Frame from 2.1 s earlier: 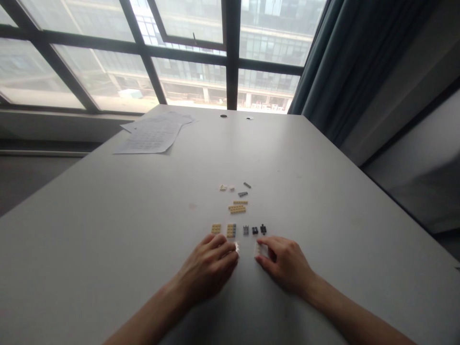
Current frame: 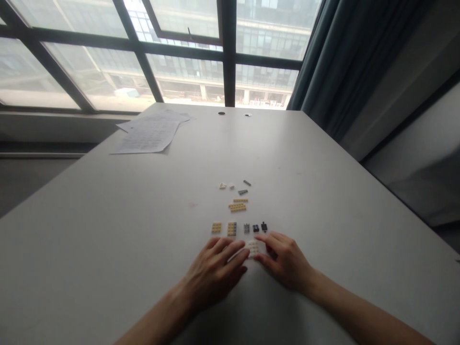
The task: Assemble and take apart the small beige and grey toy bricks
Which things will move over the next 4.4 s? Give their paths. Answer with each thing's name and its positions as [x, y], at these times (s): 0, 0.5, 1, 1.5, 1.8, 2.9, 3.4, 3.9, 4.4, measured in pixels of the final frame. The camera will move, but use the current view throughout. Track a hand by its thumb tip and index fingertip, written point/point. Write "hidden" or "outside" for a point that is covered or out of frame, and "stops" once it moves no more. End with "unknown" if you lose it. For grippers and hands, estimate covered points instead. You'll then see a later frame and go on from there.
grey wedge plate: [242, 192] [242, 192] [242, 192] [242, 192] [242, 192] [255, 241] [257, 244] [260, 242] [259, 248]
left hand: [241, 264]/[250, 253] [217, 222]/[220, 216] [224, 191]/[224, 180] [225, 190]/[227, 182] [239, 191]/[240, 188] [251, 239]/[254, 231] [253, 238]/[255, 239] [254, 248]/[260, 234] [255, 243]/[257, 245]
right hand: [257, 255]/[255, 240] [263, 247]/[259, 239] [266, 242]/[261, 237] [267, 239]/[264, 235] [269, 238]/[265, 235] [261, 247]/[259, 239] [258, 252]/[256, 237] [262, 245]/[264, 239] [265, 252]/[267, 257]

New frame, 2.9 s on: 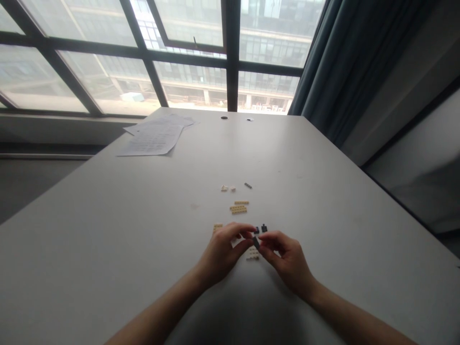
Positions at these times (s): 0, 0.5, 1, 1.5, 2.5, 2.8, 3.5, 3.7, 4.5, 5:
grey wedge plate: [256, 242] [258, 246] [261, 243] [259, 250] [261, 241] [259, 246] [261, 242] [264, 244] [268, 244] [265, 249]
left hand: [252, 240]/[255, 233] [254, 240]/[256, 241] [255, 250]/[260, 236] [256, 244]/[257, 247] [254, 243]/[258, 244] [253, 242]/[258, 243] [253, 244]/[255, 244] [260, 253]/[259, 253] [248, 241]/[253, 242] [247, 246]/[254, 242]
right hand: [262, 249]/[260, 241] [259, 253]/[257, 239] [263, 247]/[265, 241] [266, 254]/[267, 259] [268, 244]/[264, 241] [263, 255]/[260, 245] [270, 243]/[267, 240] [272, 241]/[269, 239] [274, 237]/[271, 237] [273, 244]/[266, 244]

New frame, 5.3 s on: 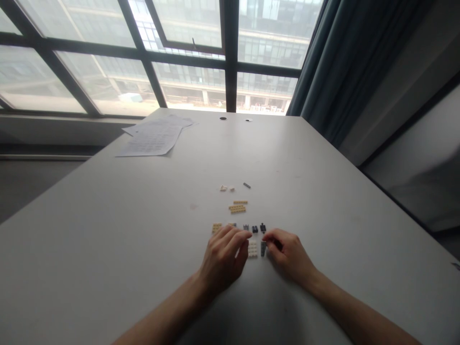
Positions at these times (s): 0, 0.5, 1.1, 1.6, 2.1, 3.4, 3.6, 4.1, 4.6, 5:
left hand: [245, 243]/[252, 240] [240, 238]/[247, 235] [256, 275]/[259, 257] [254, 273]/[256, 256] [254, 272]/[257, 255] [197, 218]/[198, 214] [195, 216]/[194, 212] [194, 215]/[194, 211] [196, 217]/[196, 213] [196, 217]/[197, 214]
right hand: [270, 243]/[264, 244] [270, 241]/[265, 242] [264, 250]/[258, 240] [263, 253]/[258, 244] [263, 251]/[258, 243] [269, 244]/[264, 237] [268, 243]/[263, 236] [278, 232]/[274, 229] stops

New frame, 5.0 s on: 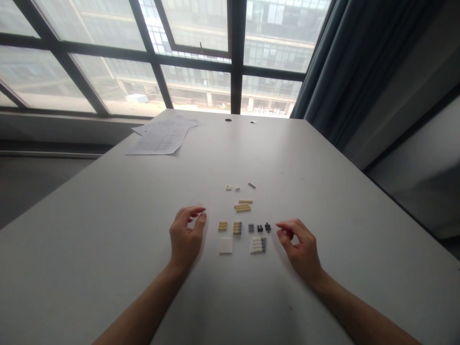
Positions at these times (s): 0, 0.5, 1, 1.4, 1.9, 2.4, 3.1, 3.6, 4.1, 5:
grey wedge plate: [264, 244] [264, 244] [264, 244] [264, 244] [264, 244] [264, 244] [264, 244] [266, 245] [255, 244] [254, 244]
thin grey brick strip: [252, 185] [252, 185] [252, 185] [252, 185] [252, 185] [262, 189] [278, 244] hidden hidden hidden
left hand: [203, 215]/[204, 212] [203, 215]/[204, 213] [200, 216]/[204, 214] [199, 217]/[205, 214] [201, 216]/[205, 215] [204, 217]/[207, 215] [250, 271]/[258, 258] [252, 275]/[259, 261] [242, 257]/[249, 259] [251, 268]/[258, 254]
right hand: [282, 233]/[277, 230] [283, 238]/[277, 235] [285, 236]/[281, 234] [282, 226]/[278, 220] [259, 186]/[250, 177] [263, 192]/[258, 189] [280, 252]/[273, 242] [270, 251]/[265, 241] [257, 251]/[254, 242] [260, 253]/[258, 243]

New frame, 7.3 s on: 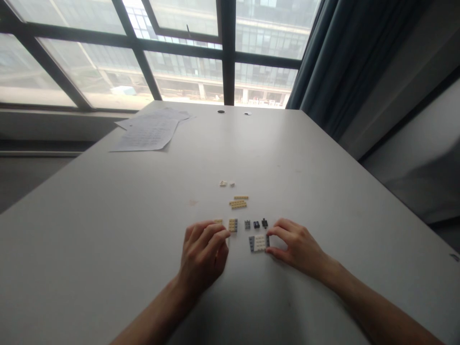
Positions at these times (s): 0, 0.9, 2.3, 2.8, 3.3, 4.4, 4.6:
thin grey brick strip: [267, 241] [251, 261] [243, 247] [244, 245] [247, 244] stops
left hand: [223, 239]/[230, 239] [249, 272]/[253, 265] [247, 255]/[246, 244] [249, 252]/[242, 243] [249, 249]/[244, 248] [251, 251]/[250, 232] [251, 251]/[250, 234]
right hand: [269, 249]/[268, 237] [255, 268]/[251, 254] [266, 246]/[263, 237] [266, 248]/[263, 238] stops

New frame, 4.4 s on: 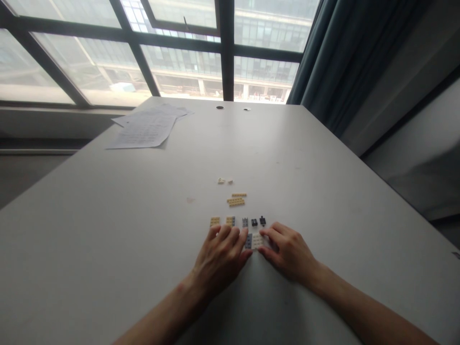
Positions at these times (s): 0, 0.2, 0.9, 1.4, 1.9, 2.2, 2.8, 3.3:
left hand: [249, 250]/[248, 231] [248, 249]/[248, 233] [249, 248]/[248, 239] [249, 249]/[248, 239] [223, 231]/[222, 224] [203, 217]/[203, 215] stops

